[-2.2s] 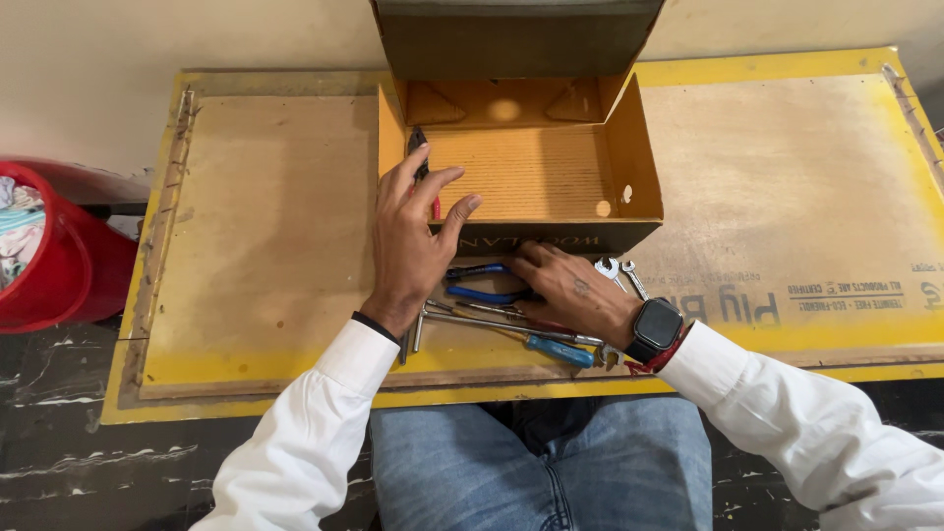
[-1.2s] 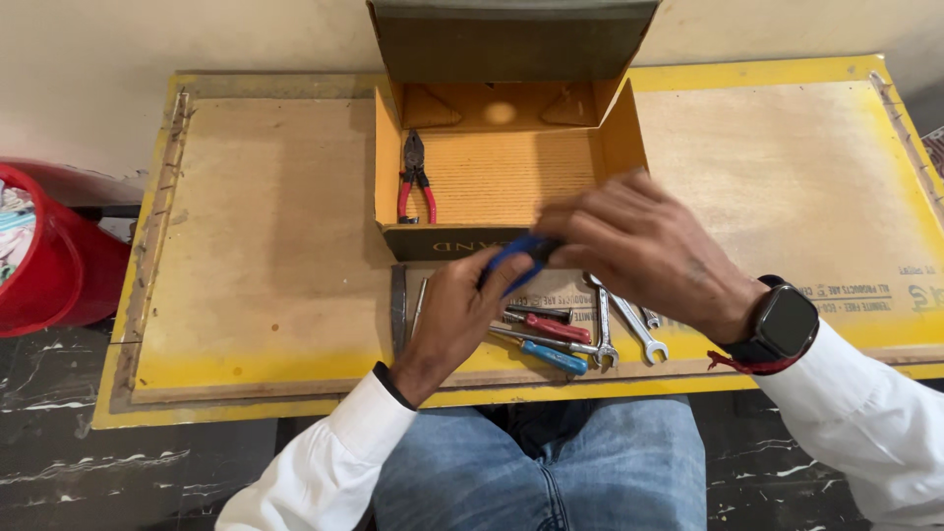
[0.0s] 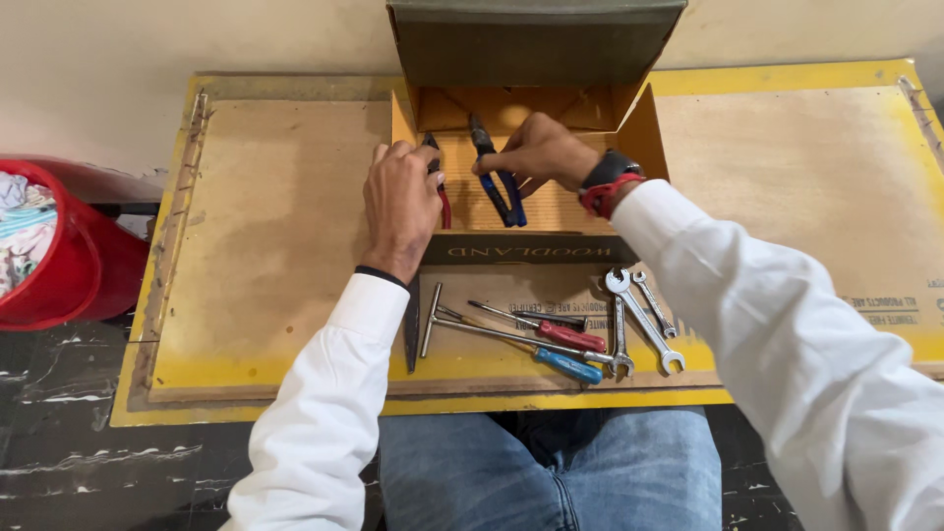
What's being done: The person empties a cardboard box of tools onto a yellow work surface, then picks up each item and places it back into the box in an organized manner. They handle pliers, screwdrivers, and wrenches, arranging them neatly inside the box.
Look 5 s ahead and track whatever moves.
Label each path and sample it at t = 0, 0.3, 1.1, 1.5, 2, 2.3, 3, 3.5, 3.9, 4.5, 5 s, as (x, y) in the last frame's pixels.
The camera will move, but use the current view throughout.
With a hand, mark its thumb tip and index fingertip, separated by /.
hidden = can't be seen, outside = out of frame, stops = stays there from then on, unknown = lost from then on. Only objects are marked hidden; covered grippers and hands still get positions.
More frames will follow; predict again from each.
blue-handled pliers: (494, 170) (474, 176) stops
T-handle socket wrench: (513, 336) (513, 336) (513, 336) (513, 336) (513, 336) (485, 329) (523, 319) (520, 124) (497, 118) (501, 108) (502, 106)
right hand: (478, 167)/(500, 167) (461, 193)/(495, 185) (480, 201)/(488, 188) (485, 201)/(490, 189) (525, 256)/(518, 249) (499, 350)/(492, 334) (543, 332)/(542, 316) (534, 130)/(541, 119) (515, 120)/(512, 114) (516, 128)/(529, 128) (508, 122)/(503, 107)

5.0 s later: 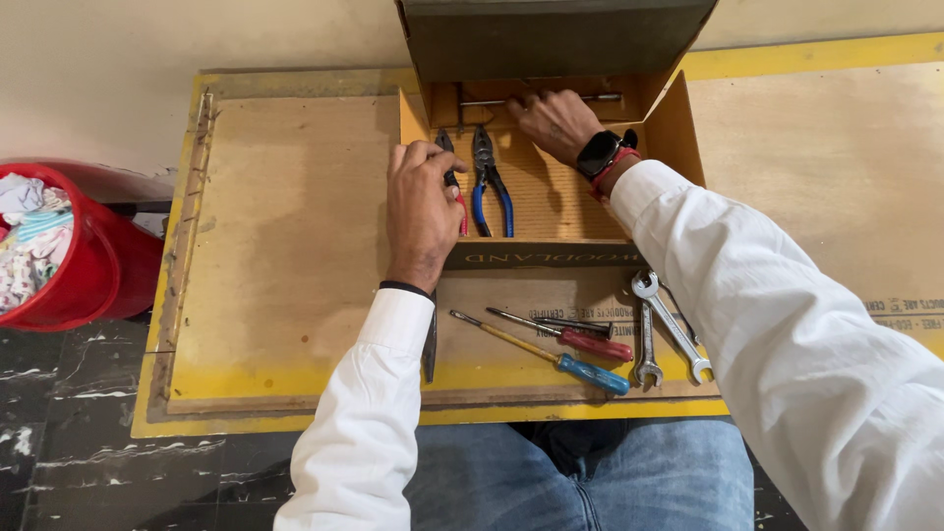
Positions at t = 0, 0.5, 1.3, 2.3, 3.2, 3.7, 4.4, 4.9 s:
large open-end wrench: (671, 326) (671, 326) (671, 326) (671, 326) (663, 315) (757, 181) (628, 179) (626, 189)
left hand: (447, 193)/(462, 169) (450, 193)/(461, 171) (450, 195)/(461, 171) (446, 190)/(460, 167) (452, 189)/(459, 167) (451, 187)/(459, 165) (452, 186)/(459, 164) (477, 185)/(485, 162)
right hand: (530, 115)/(525, 99) (531, 116)/(513, 95) (532, 119)/(516, 99) (539, 152)/(534, 136) (660, 328)/(672, 300) (752, 194)/(812, 96) (630, 182)/(632, 145) (618, 154)/(621, 138)

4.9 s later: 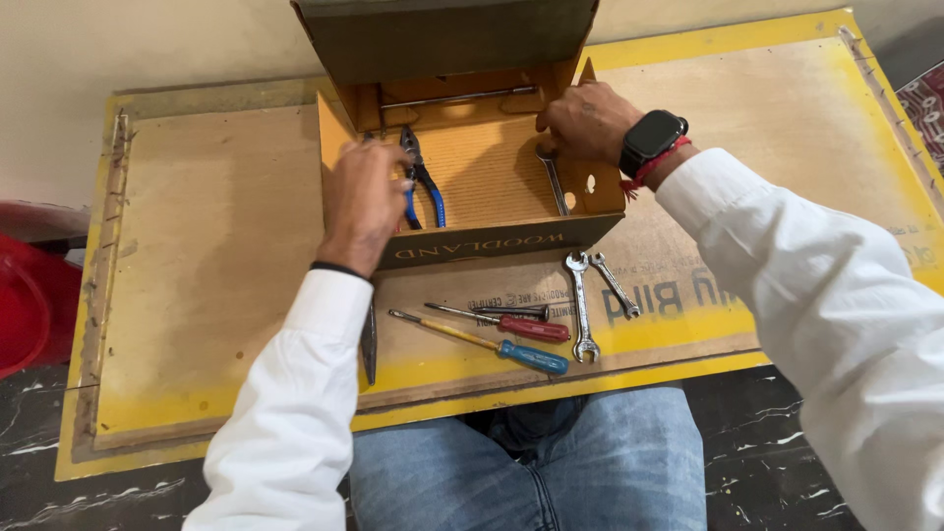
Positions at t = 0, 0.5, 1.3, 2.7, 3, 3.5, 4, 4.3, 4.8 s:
medium dull steel open-end wrench: (581, 307) (581, 307) (581, 307) (603, 295) (548, 162) (524, 158) (530, 178) (530, 181) (538, 181)
left hand: (407, 188)/(412, 165) (542, 201)/(542, 187) (559, 153)/(560, 153) (610, 282)/(608, 275) (543, 155)/(543, 148) (519, 146)/(516, 144) (517, 166)/(514, 155) (519, 179)/(519, 176) (523, 182)/(530, 177)
right hand: (544, 147)/(546, 132) (553, 138)/(550, 138) (558, 130)/(568, 132) (560, 146)/(558, 137) (559, 140)/(560, 133) (555, 140)/(545, 124) (556, 134)/(538, 118) (545, 140)/(530, 135) (553, 134)/(535, 140)

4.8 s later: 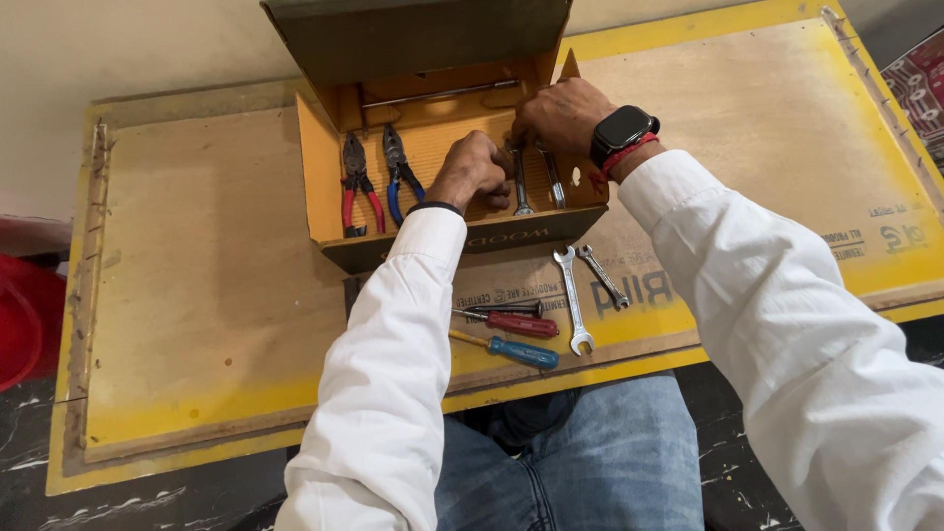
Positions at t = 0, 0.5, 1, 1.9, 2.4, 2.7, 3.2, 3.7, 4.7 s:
left hand: (505, 178)/(511, 173) (510, 187)/(520, 166) (502, 195)/(521, 161) (507, 186)/(522, 167) (514, 188)/(524, 178) (510, 185)/(530, 175) (501, 190)/(534, 179) (499, 191)/(535, 180) (486, 306)/(489, 293)
right hand: (533, 128)/(516, 136) (532, 134)/(519, 138) (538, 132)/(523, 134) (537, 141)/(522, 137) (537, 134)/(519, 138) (539, 137)/(521, 136) (536, 137)/(528, 139) (534, 135)/(525, 136) (571, 309)/(583, 296)

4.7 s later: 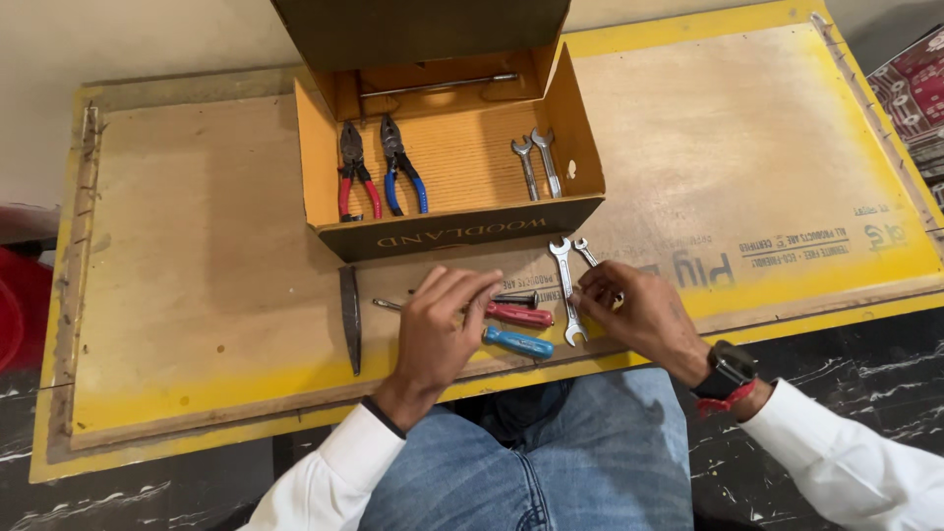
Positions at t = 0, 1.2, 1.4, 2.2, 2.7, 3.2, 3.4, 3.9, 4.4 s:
medium shiny open-end wrench: (568, 291) (562, 284) (562, 284) (566, 275) (579, 264) (554, 79) (515, 123) (507, 165) (504, 174)
left hand: (493, 289)/(497, 276) (515, 320)/(516, 305) (519, 320)/(519, 302) (523, 312)/(523, 297) (477, 210)/(468, 196) (474, 161)/(454, 148) (465, 170)/(455, 163) (457, 175)/(455, 166) (453, 185)/(462, 170)
right hand: (575, 297)/(586, 285) (567, 305)/(580, 275) (565, 304)/(577, 276) (574, 297)/(587, 286) (594, 270)/(585, 276) (551, 98)/(556, 73) (514, 127)/(521, 119) (513, 176)/(519, 169) (516, 135)/(503, 130)

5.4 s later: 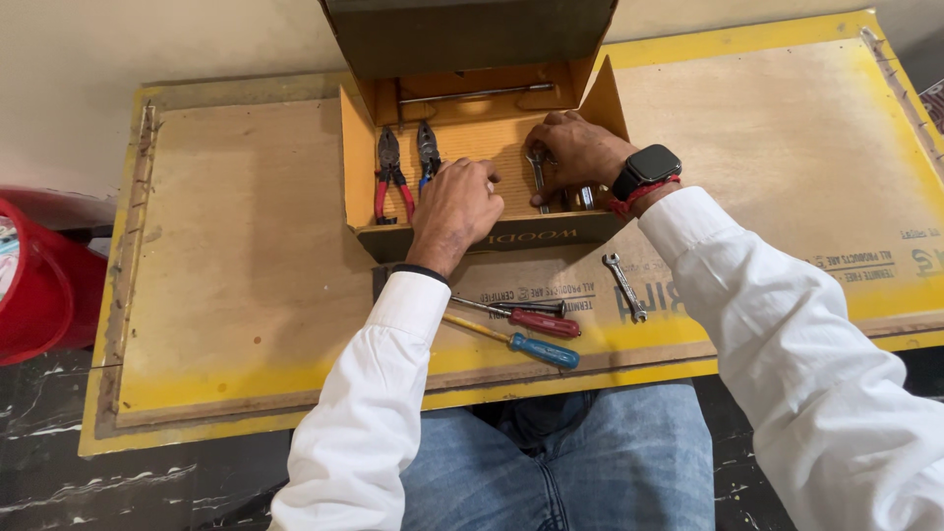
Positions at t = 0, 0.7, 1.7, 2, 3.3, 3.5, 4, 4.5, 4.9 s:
small open-end wrench: (624, 288) (624, 288) (616, 284) (615, 285) (537, 130) stops
right hand: (538, 206)/(530, 149) (525, 120)/(527, 105) (618, 291)/(622, 276) (618, 293)/(614, 279) (544, 122)/(535, 117) (545, 119)/(532, 120) (535, 135)/(531, 125) (530, 329)/(527, 308) (525, 326)/(527, 308)

